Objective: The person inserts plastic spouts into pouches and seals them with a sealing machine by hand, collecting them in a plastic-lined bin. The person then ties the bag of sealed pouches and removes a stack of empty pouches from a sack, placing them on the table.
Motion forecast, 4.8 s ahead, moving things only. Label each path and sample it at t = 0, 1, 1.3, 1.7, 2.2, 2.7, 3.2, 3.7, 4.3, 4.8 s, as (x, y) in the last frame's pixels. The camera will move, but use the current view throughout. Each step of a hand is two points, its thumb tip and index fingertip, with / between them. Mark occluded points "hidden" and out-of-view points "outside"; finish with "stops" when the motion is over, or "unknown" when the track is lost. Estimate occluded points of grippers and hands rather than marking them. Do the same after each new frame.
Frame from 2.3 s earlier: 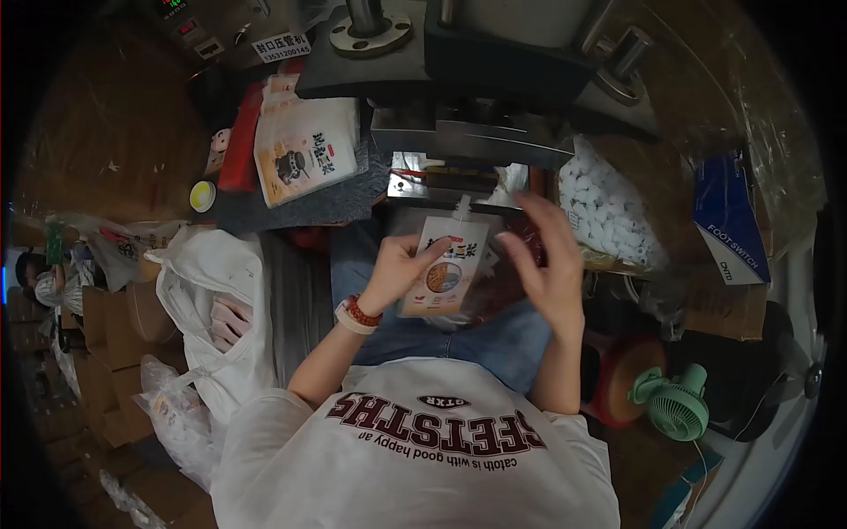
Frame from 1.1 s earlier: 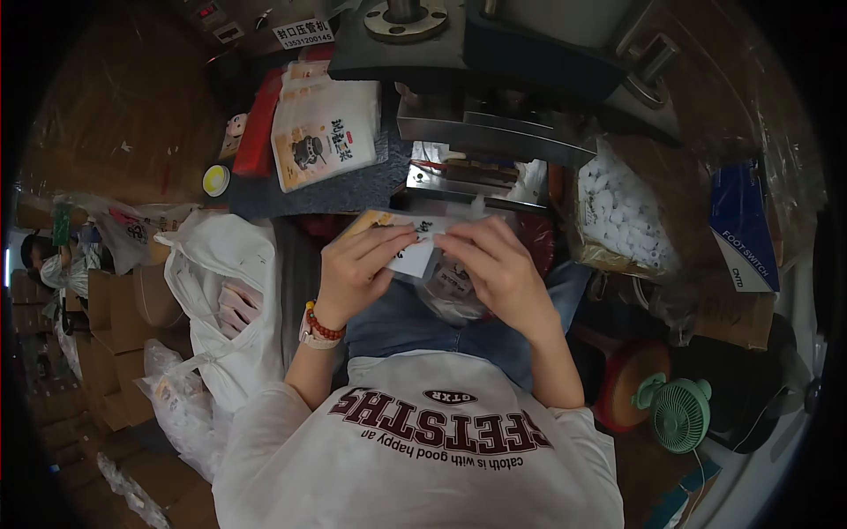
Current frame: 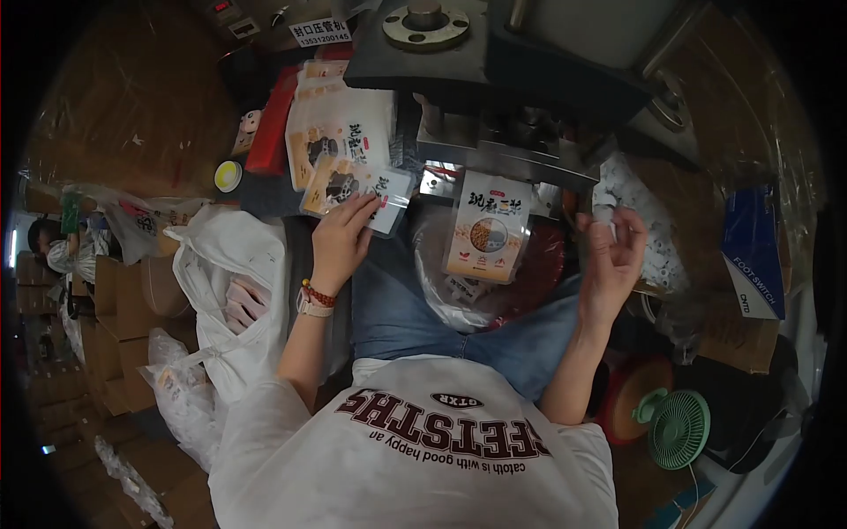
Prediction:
printed pouch: (355, 192) (496, 234) (492, 218) (492, 218) hidden hidden hidden hidden hidden hidden
printed pouch: (339, 143) (339, 143) (340, 147) (387, 218) (480, 262) (499, 228) (498, 223) hidden hidden hidden
printed pouch: hidden hidden hidden (338, 144) (338, 144) (338, 144) (366, 190) (405, 223) (467, 266) (486, 273)
white plastic spout: hidden hidden (616, 212) (477, 236) (498, 205) hidden hidden hidden hidden hidden
white plastic spout: hidden hidden hidden hidden hidden hidden hidden hidden (511, 259) (506, 221)
left hand: (375, 231)/(377, 198) (487, 192)/(493, 200) (392, 171)/(361, 138) (382, 240)/(396, 219) (478, 250)/(481, 252) (494, 199)/(493, 215) (388, 230)/(388, 200) (396, 247)/(411, 224) (436, 269)/(458, 248) (474, 265)/(476, 260)
right hand: (595, 224)/(611, 207) (603, 213)/(611, 201) (615, 213)/(622, 204) (476, 257)/(479, 232) (530, 235)/(546, 208) (608, 223)/(615, 211) (585, 218)/(587, 202) (491, 266)/(491, 242) (506, 278)/(515, 243) (507, 251)/(526, 205)

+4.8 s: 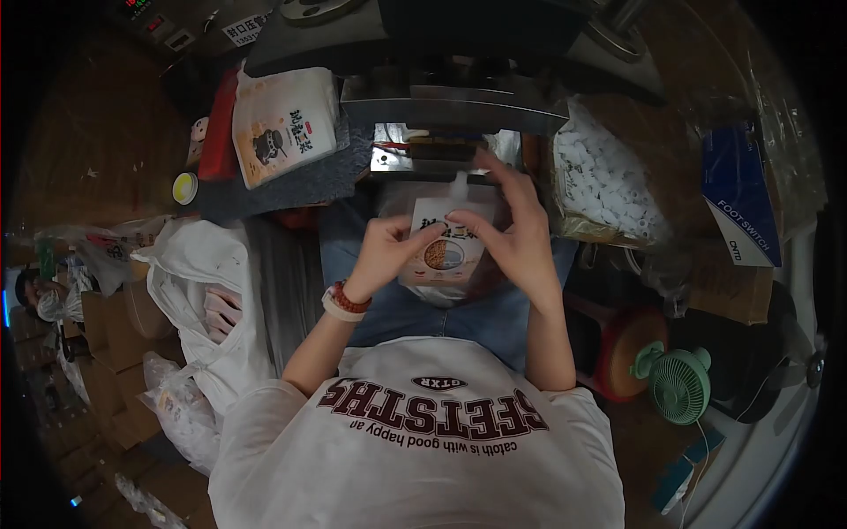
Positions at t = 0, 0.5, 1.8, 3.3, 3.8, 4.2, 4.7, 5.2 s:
printed pouch: (445, 245) (451, 206) hidden hidden hidden hidden hidden hidden
printed pouch: (285, 136) (285, 136) (442, 223) hidden hidden hidden hidden hidden
printed pouch: hidden hidden (280, 139) (438, 244) (446, 202) (445, 191) hidden hidden
printed pouch: hidden hidden hidden (280, 137) (280, 137) (306, 179) (389, 244) (446, 202)
white plastic spout: hidden hidden hidden hidden hidden (564, 172) (432, 234) hidden
left hand: (434, 237)/(436, 232) (439, 169)/(447, 172) (427, 235)/(432, 221) (434, 241)/(439, 233) (434, 162)/(443, 164) (319, 211)/(327, 177) (388, 250)/(410, 227) (444, 164)/(451, 167)
right hand: (462, 218)/(475, 166) (569, 179)/(580, 162) (466, 228)/(462, 184) (467, 204)/(482, 168) (566, 170)/(569, 155) (557, 179)/(567, 163) (441, 259)/(424, 227) (564, 174)/(568, 164)

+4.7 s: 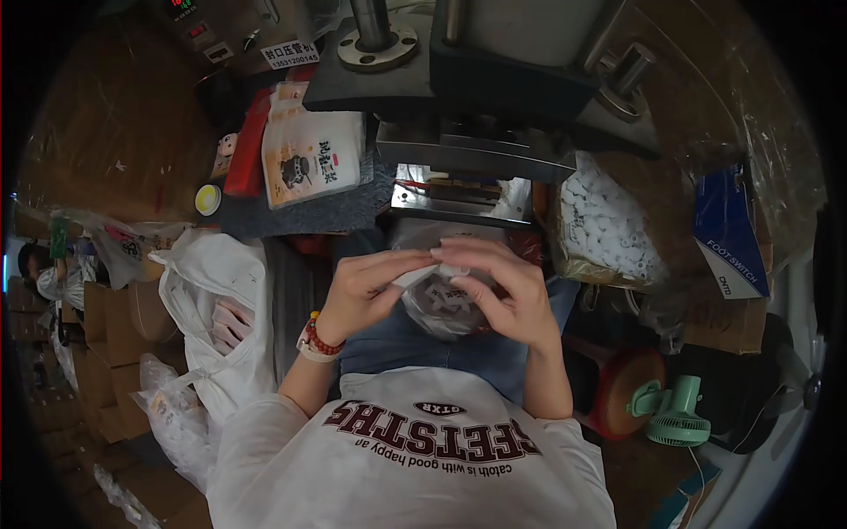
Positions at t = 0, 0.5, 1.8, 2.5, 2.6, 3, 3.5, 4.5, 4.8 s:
printed pouch: (416, 274) (463, 241) hidden hidden hidden hidden hidden hidden hidden
printed pouch: (312, 168) (312, 168) (461, 259) (464, 233) (464, 233) hidden hidden hidden hidden
printed pouch: hidden hidden (313, 165) (327, 195) (328, 212) (409, 279) (463, 244) hidden hidden
printed pouch: hidden hidden hidden hidden (311, 163) (311, 163) (311, 163) (389, 244) (455, 272)
white plastic spout: hidden hidden hidden hidden (590, 215) (441, 265) hidden hidden hidden
white plastic spout: hidden hidden hidden hidden hidden hidden hidden (429, 262) (472, 217)
left hand: (406, 281)/(429, 261) (461, 206)/(466, 209) (463, 233)/(466, 243) (352, 226)/(342, 194) (330, 244)/(343, 217) (388, 271)/(412, 248) (460, 208)/(466, 210) (376, 269)/(404, 247) (456, 256)/(455, 253)
right hand: (456, 292)/(445, 262) (569, 219)/(573, 210) (569, 220)/(578, 205) (587, 222)/(596, 208) (588, 225)/(597, 204) (448, 280)/(451, 265) (587, 212)/(598, 196) (443, 275)/(437, 253) (521, 237)/(529, 208)

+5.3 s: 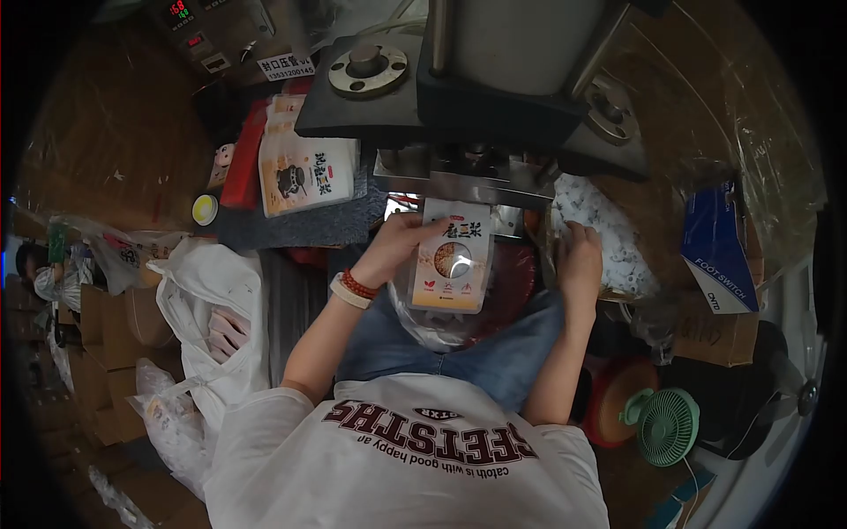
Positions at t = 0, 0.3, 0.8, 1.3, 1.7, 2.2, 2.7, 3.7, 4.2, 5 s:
printed pouch: (307, 177) (330, 204) (382, 284) (448, 259) (446, 242) (446, 242) hidden hidden hidden hidden
printed pouch: hidden hidden (306, 177) (306, 177) (306, 177) (356, 248) (444, 282) (446, 244) hidden hidden
printed pouch: hidden hidden hidden hidden hidden (306, 180) (306, 180) (354, 246) (448, 279) (453, 254)
printed pouch: hidden hidden hidden hidden hidden hidden hidden (307, 179) (307, 179) (331, 226)
white plastic spout: hidden hidden hidden hidden hidden (430, 264) (455, 216) hidden hidden hidden
white plastic spout: hidden hidden hidden hidden hidden hidden hidden (430, 260) (458, 213) hidden
left hand: (443, 223)/(447, 227) (346, 247)/(343, 205) (372, 289)/(397, 267) (447, 231)/(453, 236) (372, 196)/(350, 162) (357, 269)/(375, 248) (443, 250)/(447, 258) (351, 264)/(370, 243) (446, 250)/(451, 257) (339, 260)/(350, 224)
right hand: (564, 243)/(569, 226) (564, 237)/(569, 221) (449, 307)/(439, 278) (569, 239)/(576, 229) (575, 232)/(575, 227) (429, 273)/(439, 254) (531, 241)/(546, 224) (440, 278)/(437, 252) (542, 240)/(554, 219) (563, 230)/(566, 217)

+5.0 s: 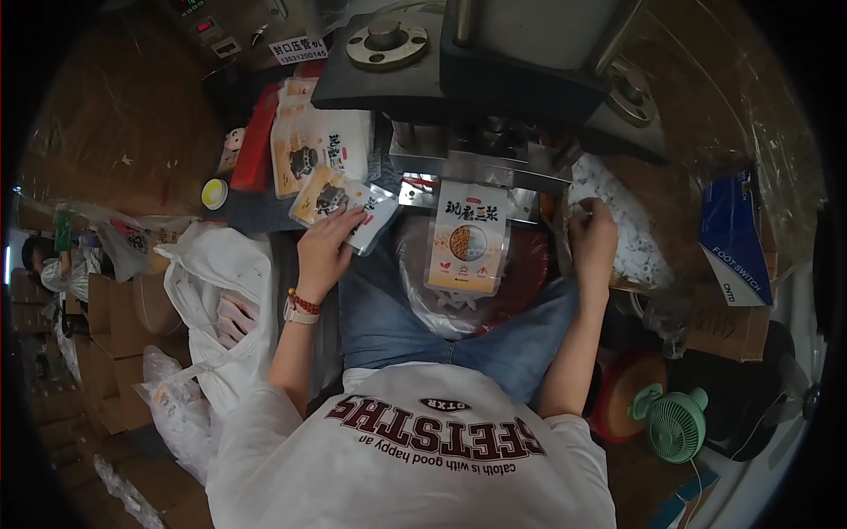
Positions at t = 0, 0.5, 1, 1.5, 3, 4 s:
printed pouch: (344, 208) (434, 270) (465, 264) (469, 233) hidden hidden
printed pouch: (319, 152) (319, 152) (319, 152) (319, 152) (469, 245) (472, 230)
printed pouch: hidden hidden hidden hidden (322, 156) (380, 234)
white plastic spout: hidden (461, 276) (474, 199) hidden hidden hidden
white plastic spout: hidden hidden hidden hidden (477, 183) (471, 211)
left hand: (351, 243)/(364, 207) (405, 276)/(430, 255) (466, 237)/(471, 244) (407, 181)/(396, 164) (464, 216)/(470, 222) (377, 259)/(397, 235)
right hand: (579, 217)/(582, 204) (479, 294)/(471, 275) (558, 220)/(567, 197) (583, 211)/(591, 192) (587, 208)/(595, 195) (439, 267)/(434, 242)

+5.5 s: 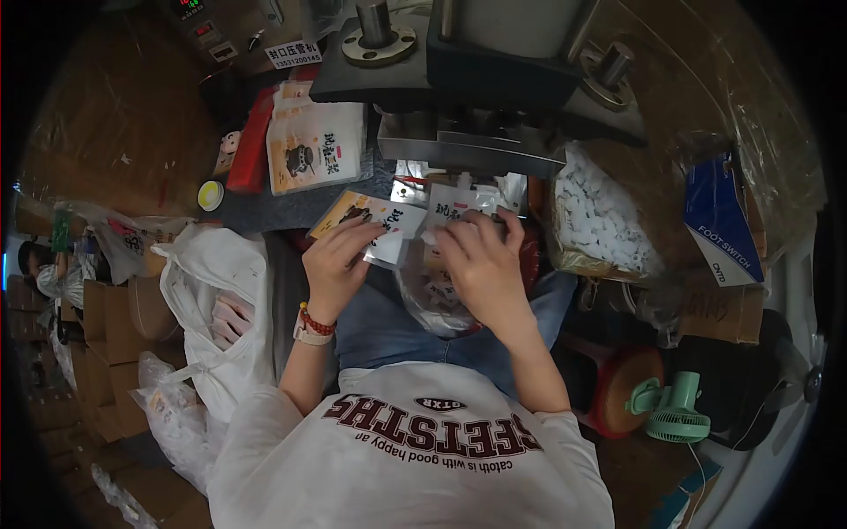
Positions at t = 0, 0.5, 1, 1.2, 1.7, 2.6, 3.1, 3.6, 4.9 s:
printed pouch: (371, 226) (455, 257) (461, 227) (461, 227) hidden hidden hidden hidden hidden
printed pouch: (315, 155) (315, 155) (315, 155) (337, 190) (415, 270) (458, 216) (458, 216) hidden hidden
printed pouch: hidden hidden hidden hidden (316, 154) (317, 146) (367, 232) (453, 243) hidden
printed pouch: hidden hidden hidden hidden hidden hidden (314, 154) (314, 154) (441, 276)
white plastic spout: (430, 237) (465, 191) hidden hidden hidden hidden hidden hidden hidden
white plastic spout: hidden hidden hidden (583, 197) (443, 265) (456, 207) (462, 180) hidden hidden
white plastic spout: hidden hidden hidden hidden hidden (578, 203) (420, 238) (463, 182) hidden
left hand: (361, 247)/(377, 224) (451, 234)/(455, 241) (374, 167)/(357, 143) (358, 231)/(355, 191) (395, 274)/(415, 254) (356, 175)/(333, 148) (366, 258)/(388, 233) (455, 215)/(460, 226) (427, 282)/(439, 268)
right hand: (451, 253)/(444, 232) (542, 216)/(556, 194) (571, 214)/(569, 200) (578, 203)/(588, 184) (453, 280)/(451, 258) (575, 212)/(584, 193) (450, 262)/(435, 235) (583, 208)/(585, 201) (474, 286)/(481, 255)

